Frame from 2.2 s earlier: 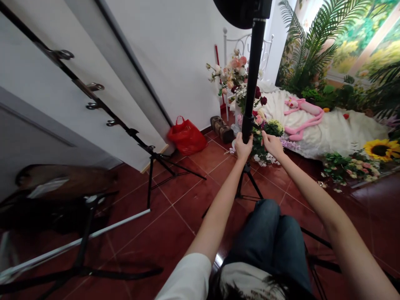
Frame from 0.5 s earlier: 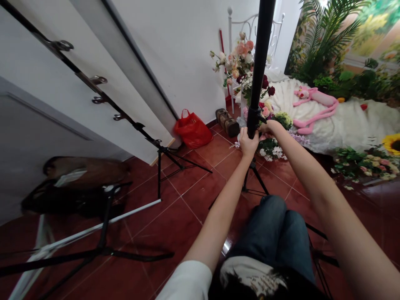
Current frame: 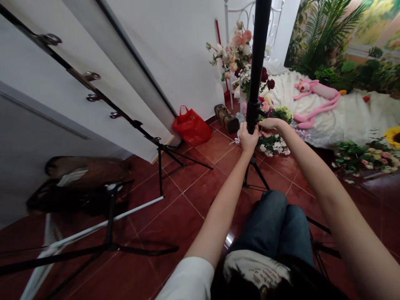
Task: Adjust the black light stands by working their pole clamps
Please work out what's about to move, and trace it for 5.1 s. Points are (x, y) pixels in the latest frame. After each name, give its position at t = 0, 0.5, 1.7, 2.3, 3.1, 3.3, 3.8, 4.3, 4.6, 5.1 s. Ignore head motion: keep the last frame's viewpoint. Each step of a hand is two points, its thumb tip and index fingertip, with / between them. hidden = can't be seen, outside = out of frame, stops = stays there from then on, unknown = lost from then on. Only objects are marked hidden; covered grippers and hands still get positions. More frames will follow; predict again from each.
right hand: (250, 125)/(256, 130) (257, 127)/(260, 129) (239, 117)/(242, 123) (240, 86)/(243, 104) (238, 71)/(249, 73) (267, 108)/(264, 107) (262, 137)/(255, 127) (256, 122)/(259, 133) (254, 125)/(259, 131) (262, 124)/(253, 128)

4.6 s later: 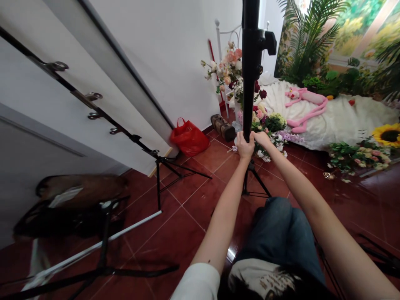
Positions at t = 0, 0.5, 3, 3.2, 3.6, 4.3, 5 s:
black light stand with round lamp head: (247, 129) (246, 129) (247, 130) (247, 129) (252, 138) (299, 184) (299, 184)
black light stand with red-and-black lamp head: (383, 258) (383, 258) (383, 258) (383, 258) (383, 258) (383, 258) outside
left hand: (252, 132)/(248, 134) (251, 132)/(248, 134) (251, 132)/(247, 135) (252, 133)/(246, 135) (252, 153)/(244, 148) outside outside
right hand: (249, 133)/(255, 138) (257, 131)/(249, 135) (253, 140)/(257, 151) (267, 168)/(271, 181) (380, 241)/(372, 250) outside outside

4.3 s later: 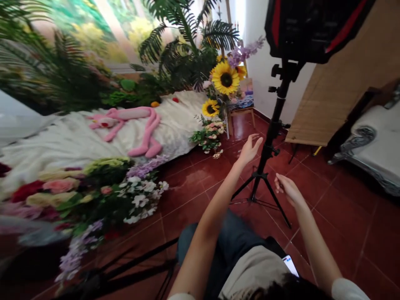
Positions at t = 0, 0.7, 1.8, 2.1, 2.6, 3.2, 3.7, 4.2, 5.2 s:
left hand: (260, 139)/(259, 137) (272, 136)/(272, 144) (272, 136)/(272, 144) (277, 139)/(271, 141) (272, 144)/(270, 139) (272, 139)/(270, 141) stops
right hand: (275, 174)/(274, 183) (276, 154)/(277, 157) (275, 153)/(275, 154) (282, 143)/(281, 140) (260, 137)/(262, 138) (262, 120)/(265, 121) (264, 96)/(268, 94) unknown

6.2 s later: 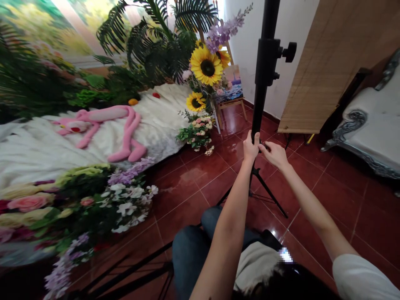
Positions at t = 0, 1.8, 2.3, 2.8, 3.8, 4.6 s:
black light stand with red-and-black lamp head: (255, 133) (255, 139) (251, 154) stops
left hand: (258, 132)/(258, 133) (222, 191)/(225, 193) outside unknown
right hand: (259, 145)/(265, 152) (266, 137)/(261, 154) unknown

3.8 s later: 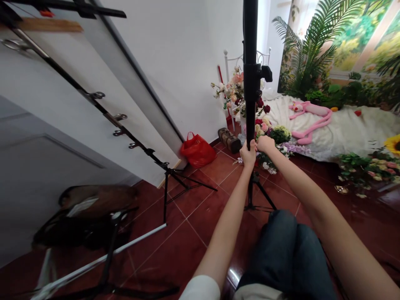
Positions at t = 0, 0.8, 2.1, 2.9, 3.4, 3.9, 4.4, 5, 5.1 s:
left hand: (252, 140)/(255, 146) (252, 140)/(255, 146) (253, 139)/(255, 147) (253, 138)/(255, 145) (253, 140)/(255, 142) (252, 140)/(255, 143) (258, 143)/(253, 144) (259, 146)/(251, 144) (259, 147)/(251, 144)

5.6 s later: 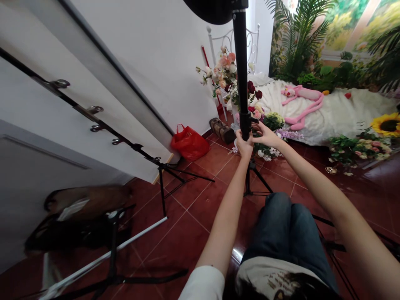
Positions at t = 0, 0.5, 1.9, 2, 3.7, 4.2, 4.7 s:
black light stand with round lamp head: (246, 129) (245, 128) (244, 133) (245, 132) (244, 131) (247, 130) (269, 146)
right hand: (247, 138)/(247, 123) (254, 134)/(250, 133) (248, 131)/(251, 134) (248, 131)/(251, 134) (246, 127)/(254, 134) (262, 157)/(265, 166) (390, 240)/(381, 247)

